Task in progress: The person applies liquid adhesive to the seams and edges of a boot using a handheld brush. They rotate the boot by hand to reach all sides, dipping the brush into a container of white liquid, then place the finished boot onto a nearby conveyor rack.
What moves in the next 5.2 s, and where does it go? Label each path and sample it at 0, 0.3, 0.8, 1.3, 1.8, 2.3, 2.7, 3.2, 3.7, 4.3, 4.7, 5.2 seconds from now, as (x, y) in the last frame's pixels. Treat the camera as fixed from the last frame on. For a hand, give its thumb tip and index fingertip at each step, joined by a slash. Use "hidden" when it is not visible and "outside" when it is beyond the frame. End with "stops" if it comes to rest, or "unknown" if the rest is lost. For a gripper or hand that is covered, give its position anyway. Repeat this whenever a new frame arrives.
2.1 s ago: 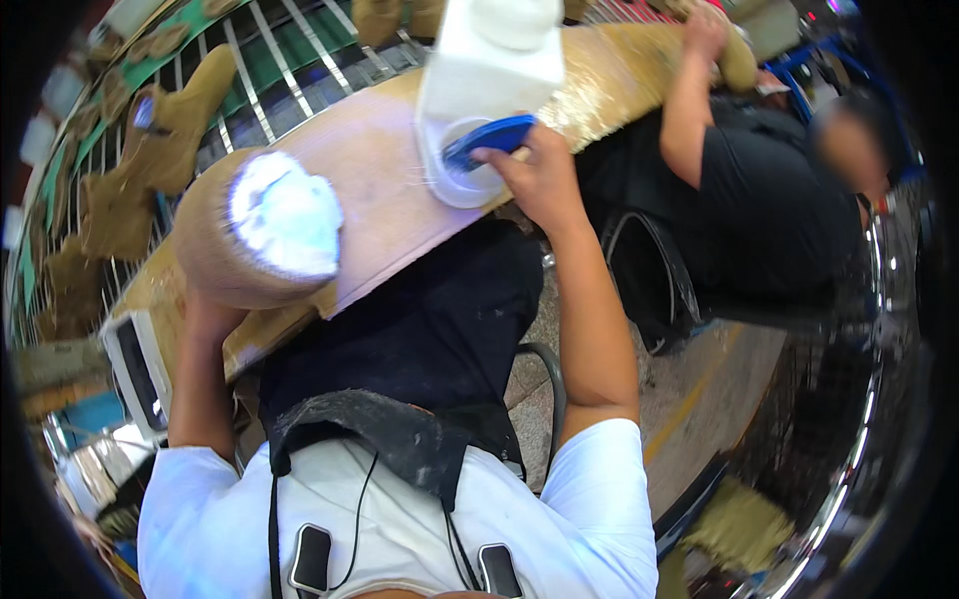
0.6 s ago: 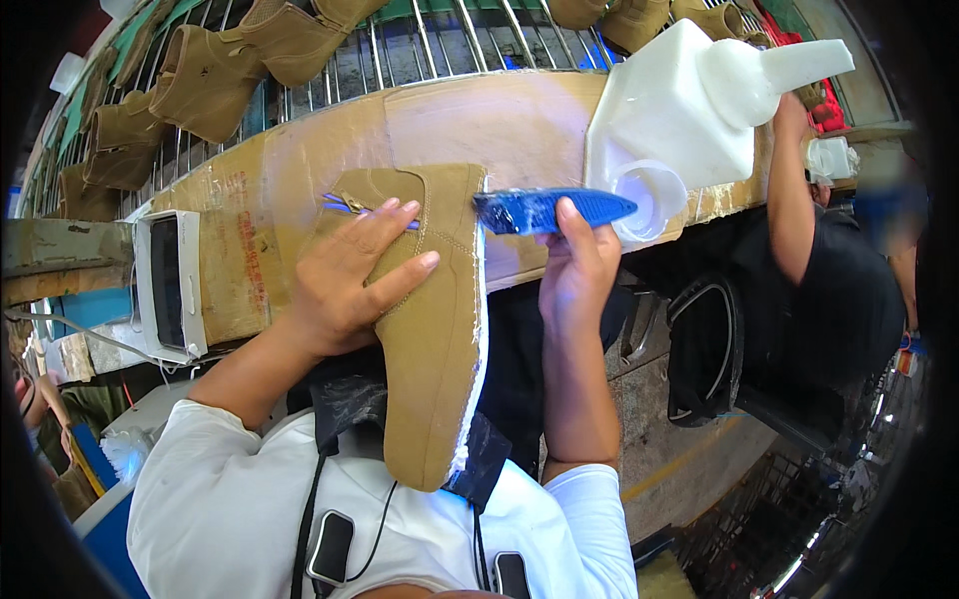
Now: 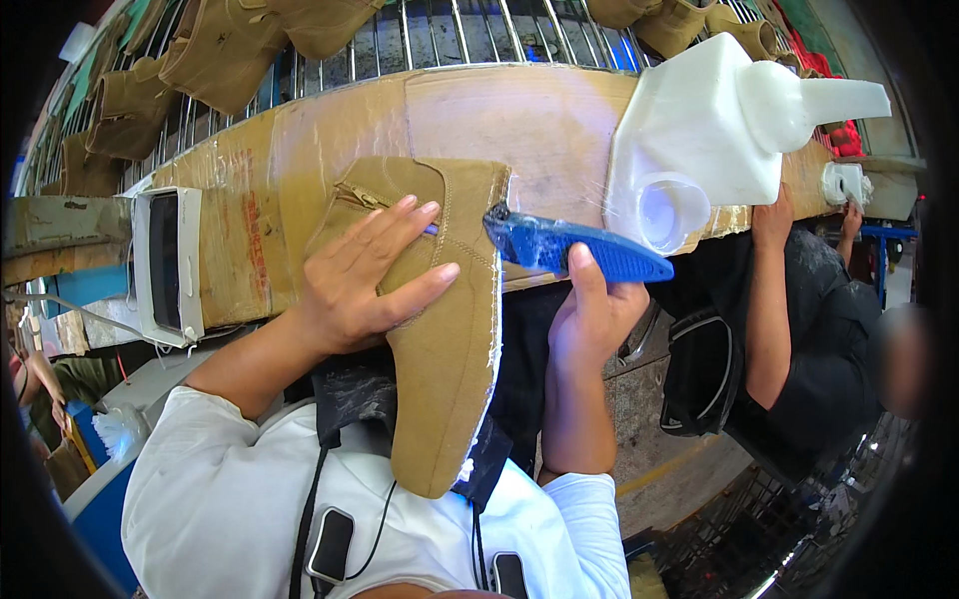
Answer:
blue glue brush: (577, 249) (586, 246) (582, 303) (584, 270) (602, 349) (624, 406) (648, 422) (611, 392) (699, 449) (743, 408) (751, 300) (694, 253)
tan suede boot: (435, 304) (435, 303) (436, 307) (437, 305) (441, 309) (450, 311) (462, 313) (491, 306) (512, 298) (567, 219) (465, 98) (456, 258)
left hand: (424, 283)/(451, 264) (425, 284)/(455, 263) (424, 288)/(456, 262) (422, 289)/(458, 259) (428, 291)/(462, 256) (435, 284)/(471, 242) (428, 268)/(496, 224) (446, 261)/(496, 188) (462, 255)/(519, 179) (478, 208)/(548, 120) (422, 187)/(438, 111) (437, 315)/(440, 173)
right hand: (578, 252)/(581, 241) (586, 252)/(595, 237) (577, 311)/(582, 291) (574, 279)/(585, 251) (590, 370)/(599, 330) (603, 441)/(624, 377) (633, 459)/(652, 393) (598, 402)/(637, 389) (702, 503)/(711, 429) (717, 431)/(764, 397) (746, 305)/(754, 291) (685, 257)/(696, 247)

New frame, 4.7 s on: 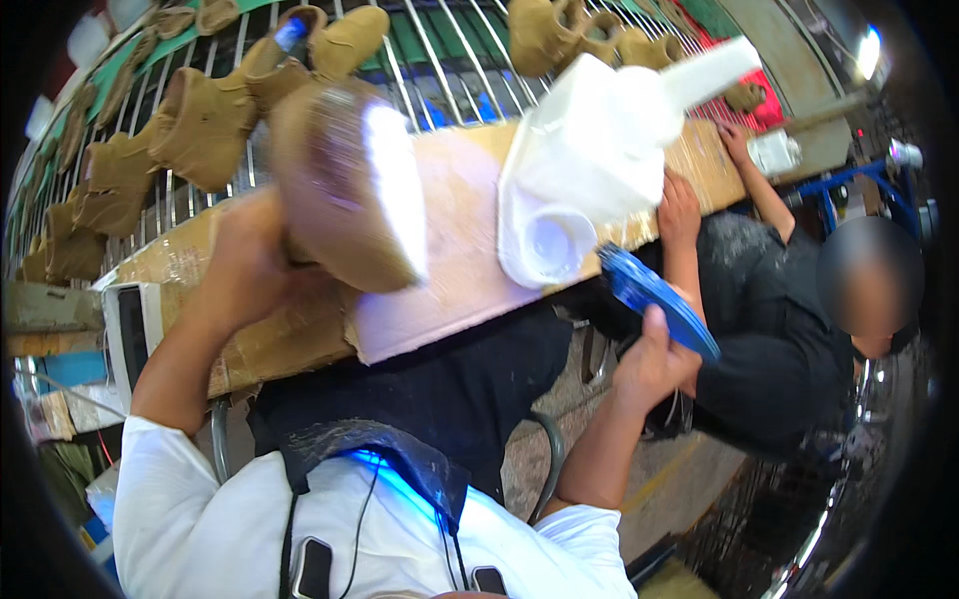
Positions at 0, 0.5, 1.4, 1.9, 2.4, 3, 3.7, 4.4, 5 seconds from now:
blue glue brush: (656, 301) (590, 273) (577, 299) (571, 385) (537, 417) (542, 426) (539, 389) (605, 263) (535, 326)
tan suede boot: (345, 187) (358, 323) (378, 352) (375, 343) (378, 352) (359, 359) (370, 341) (358, 333) (362, 325)
left hand: (324, 268)/(323, 204) (344, 371)/(339, 253) (351, 425)/(361, 287) (352, 424)/(357, 263) (357, 402)/(359, 247) (342, 361)/(361, 248) (358, 358)/(360, 242) (326, 313)/(337, 236) (348, 307)/(354, 246)
right hand: (651, 307)/(659, 291) (582, 278)/(591, 267) (596, 316)/(601, 277) (579, 432)/(582, 369) (540, 456)/(550, 402) (530, 458)/(553, 408) (520, 396)/(546, 365) (596, 271)/(607, 255) (537, 343)/(544, 310)

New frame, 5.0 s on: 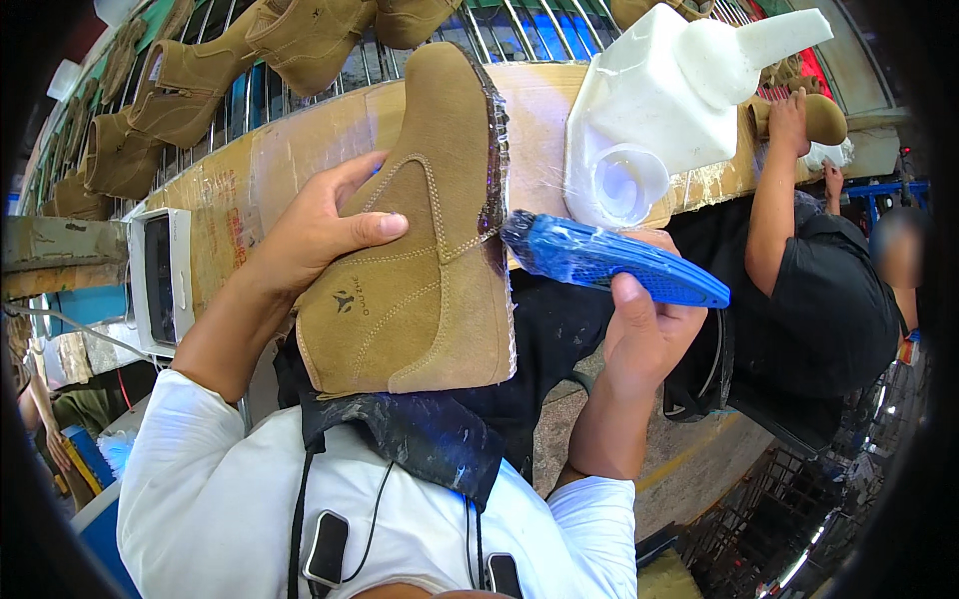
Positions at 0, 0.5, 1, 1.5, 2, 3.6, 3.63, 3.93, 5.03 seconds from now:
blue glue brush: (616, 261) (620, 313) (646, 399) (644, 308) (651, 405) (639, 181) (628, 174) (568, 241) (711, 272)
tan suede boot: (420, 247) (420, 253) (410, 256) (419, 260) (413, 259) (376, 284) (385, 290) (382, 318) (596, 11)
left hand: (410, 221)/(416, 165) (399, 209)/(410, 157) (372, 175)/(397, 151) (385, 196)/(411, 156) (358, 156)/(410, 158) (388, 224)/(452, 209) (386, 225)/(448, 211) (359, 202)/(415, 198) (610, 4)/outside
right hand: (618, 279)/(625, 246) (616, 343)/(622, 302) (638, 440)/(661, 378) (642, 344)/(654, 292) (638, 435)/(673, 388) (645, 200)/(656, 153) (621, 198)/(627, 154) (563, 251)/(574, 220) (716, 296)/(723, 270)

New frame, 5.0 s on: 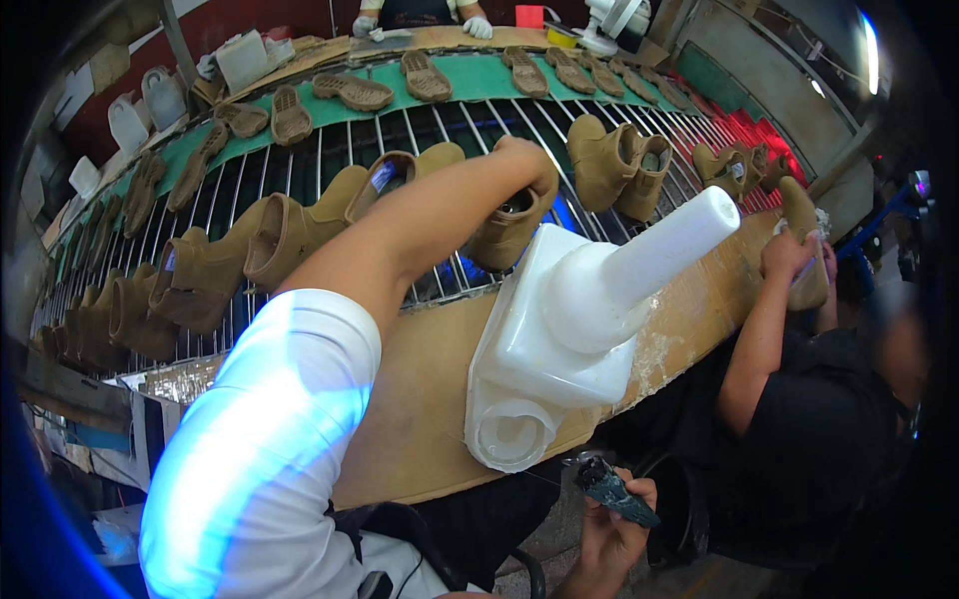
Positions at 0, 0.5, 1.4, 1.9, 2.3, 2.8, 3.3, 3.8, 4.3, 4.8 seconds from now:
blue glue brush: (614, 491) (608, 471) (603, 458) (550, 420) (535, 435) (565, 450) (425, 422) (412, 485) (403, 519) (407, 511)
tan suede boot: (509, 225) (387, 284) stops
tan suede boot: (300, 232) (305, 250) (200, 412) (298, 522) (307, 524) stops
left hand: (536, 197)/(521, 178) (316, 233)/(308, 214) (220, 423)/(203, 381) (310, 485)/(297, 448) (315, 488)/(300, 461) (321, 504)/(310, 481) (323, 509)/(320, 493) stops
right hand: (614, 515)/(632, 484) (604, 494)/(625, 460) (593, 463)/(603, 455) (545, 423)/(566, 421) (526, 443)/(535, 433) (569, 447)/(572, 441) (429, 422)/(427, 424) (415, 490)/(419, 473) (402, 529)/(409, 507) (407, 518)/(415, 493)

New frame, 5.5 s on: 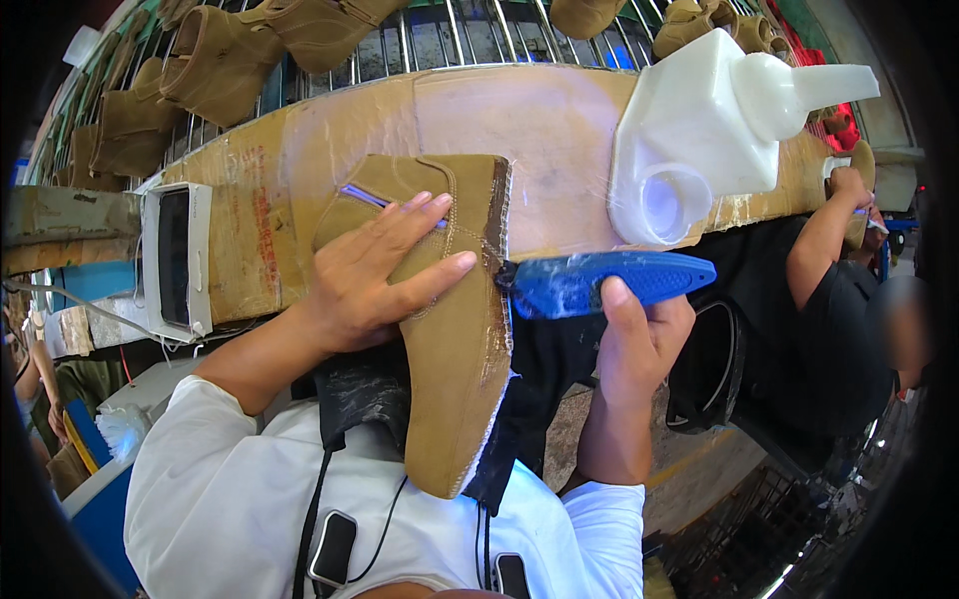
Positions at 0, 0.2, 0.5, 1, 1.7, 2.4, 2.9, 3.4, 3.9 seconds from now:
blue glue brush: (607, 283) (614, 367) (630, 309) (659, 385) (676, 329) (762, 400) (774, 286) (696, 245) (711, 200)
tan suede boot: (442, 304) (445, 303) (454, 305) (470, 307) (497, 296) (561, 248) (522, 130) (465, 215) (507, 283)
left hand: (436, 293)/(470, 253) (437, 290)/(476, 251) (439, 283)/(489, 251) (444, 278)/(499, 227) (451, 254)/(527, 195) (494, 244)/(551, 131) (451, 187)/(482, 82) (453, 277)/(455, 145) (469, 363)/(508, 211)
right hand: (615, 297)/(618, 270) (613, 388)/(619, 341) (649, 321)/(645, 297) (671, 420)/(672, 369) (708, 372)/(684, 313) (772, 484)/(771, 393) (777, 301)/(773, 280) (689, 250)/(699, 239) (742, 217)/(730, 200)

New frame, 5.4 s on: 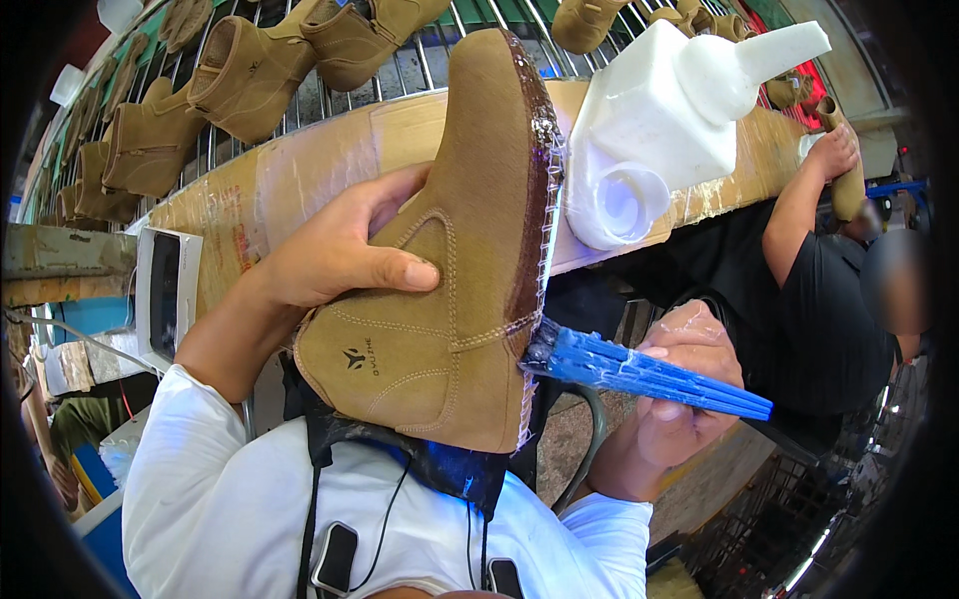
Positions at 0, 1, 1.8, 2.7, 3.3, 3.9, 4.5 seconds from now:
blue glue brush: (647, 373) (654, 220) (620, 326) (677, 383) (670, 317) (710, 293) (706, 281)
tan suede boot: (450, 277) (429, 271) (423, 267) (401, 281) (386, 264) (466, 15) (548, 19)
left hand: (446, 282)/(471, 179) (418, 240)/(442, 186) (412, 210)/(435, 183) (396, 197)/(447, 195) (405, 226)/(463, 202) outside outside
right hand: (637, 405)/(653, 350) (658, 234)/(666, 216) (635, 352)/(630, 311) (663, 413)/(703, 372) (698, 341)/(685, 279) (729, 314)/(723, 297) (722, 296)/(716, 278)

